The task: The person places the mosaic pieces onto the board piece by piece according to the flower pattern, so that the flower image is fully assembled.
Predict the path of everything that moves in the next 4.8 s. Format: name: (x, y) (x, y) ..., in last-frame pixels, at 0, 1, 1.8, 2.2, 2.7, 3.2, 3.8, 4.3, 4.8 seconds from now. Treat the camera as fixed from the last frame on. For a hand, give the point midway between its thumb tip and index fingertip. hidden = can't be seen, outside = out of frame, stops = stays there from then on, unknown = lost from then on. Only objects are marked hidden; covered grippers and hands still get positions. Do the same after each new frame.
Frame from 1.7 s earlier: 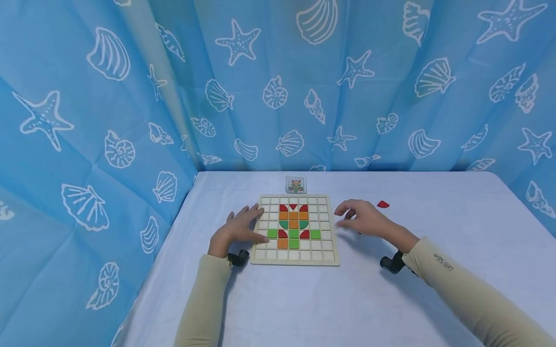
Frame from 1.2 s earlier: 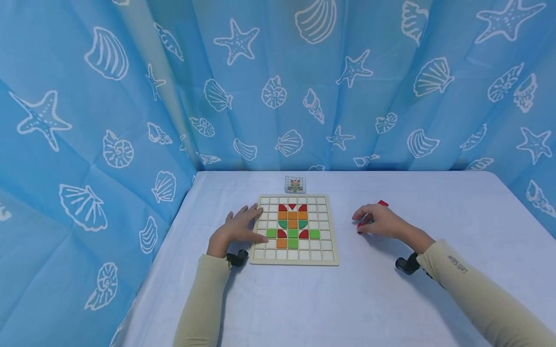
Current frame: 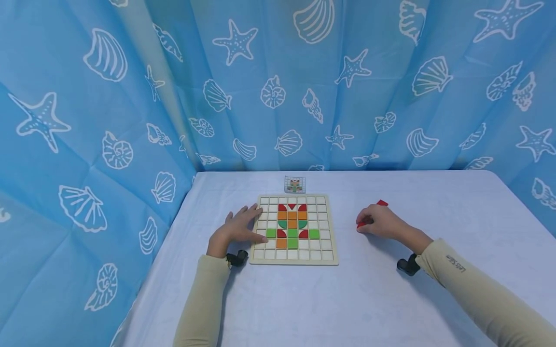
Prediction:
red quarter-circle mosaic piece: (361, 224) (359, 211) (329, 216) (302, 228) (274, 237) (271, 242) stops
right hand: (357, 225) (357, 214) (327, 215) (301, 228) (278, 236) (274, 238) (275, 239) (280, 233) (300, 227)

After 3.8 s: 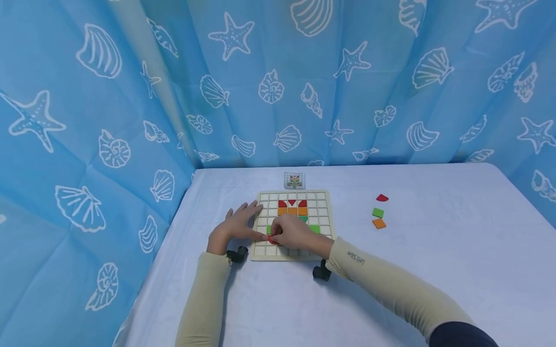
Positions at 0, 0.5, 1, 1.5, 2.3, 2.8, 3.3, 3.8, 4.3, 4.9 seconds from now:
orange square mosaic piece: (379, 224) (379, 224) (379, 224) (379, 223) (379, 223) (374, 218) (375, 218) (374, 218) (364, 217) (333, 221)
right hand: (276, 235) (280, 229) (301, 223) (336, 213) (374, 220) (370, 216) (370, 217) (371, 218) (360, 218) (330, 214)

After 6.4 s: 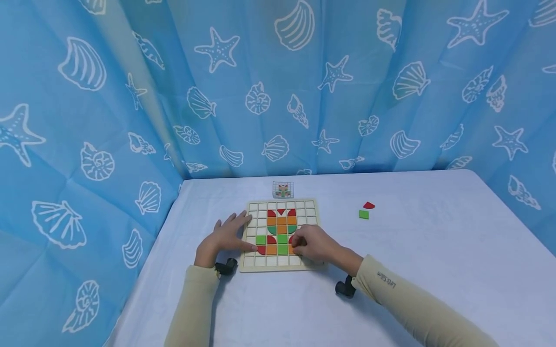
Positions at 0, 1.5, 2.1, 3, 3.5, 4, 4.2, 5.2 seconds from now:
red quarter-circle mosaic piece: (368, 205) (368, 205) (368, 205) (368, 204) (368, 203) (369, 196) (358, 196) (331, 214)
right hand: (295, 246) (311, 221) (346, 200) (366, 203) (366, 203) (365, 196) (355, 197) (331, 213)

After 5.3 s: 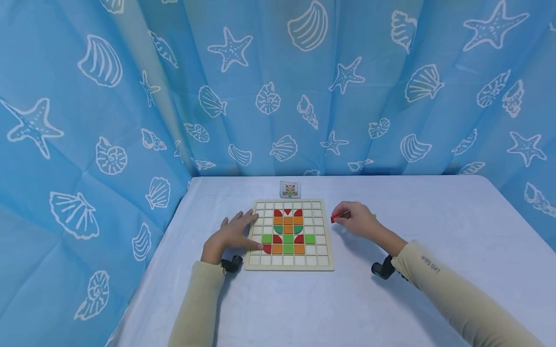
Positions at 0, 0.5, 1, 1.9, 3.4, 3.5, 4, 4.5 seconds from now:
red quarter-circle mosaic piece: (334, 219) (318, 240) (311, 249) stops
right hand: (336, 217) (320, 233) (313, 242) (312, 245) (328, 216) (332, 213) (349, 205) (363, 211)

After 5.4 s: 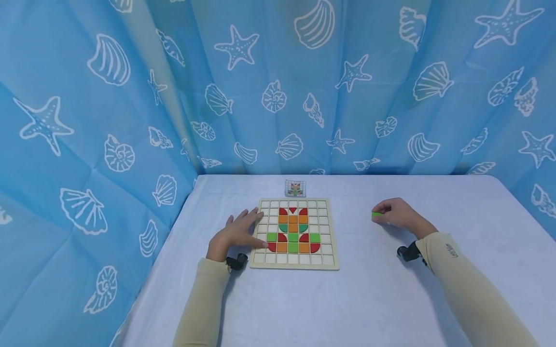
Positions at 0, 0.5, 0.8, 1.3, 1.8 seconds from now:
green square mosaic piece: (377, 214) (377, 214) (369, 212) (332, 218) (303, 228)
right hand: (372, 214) (372, 214) (367, 213) (332, 217) (305, 225)

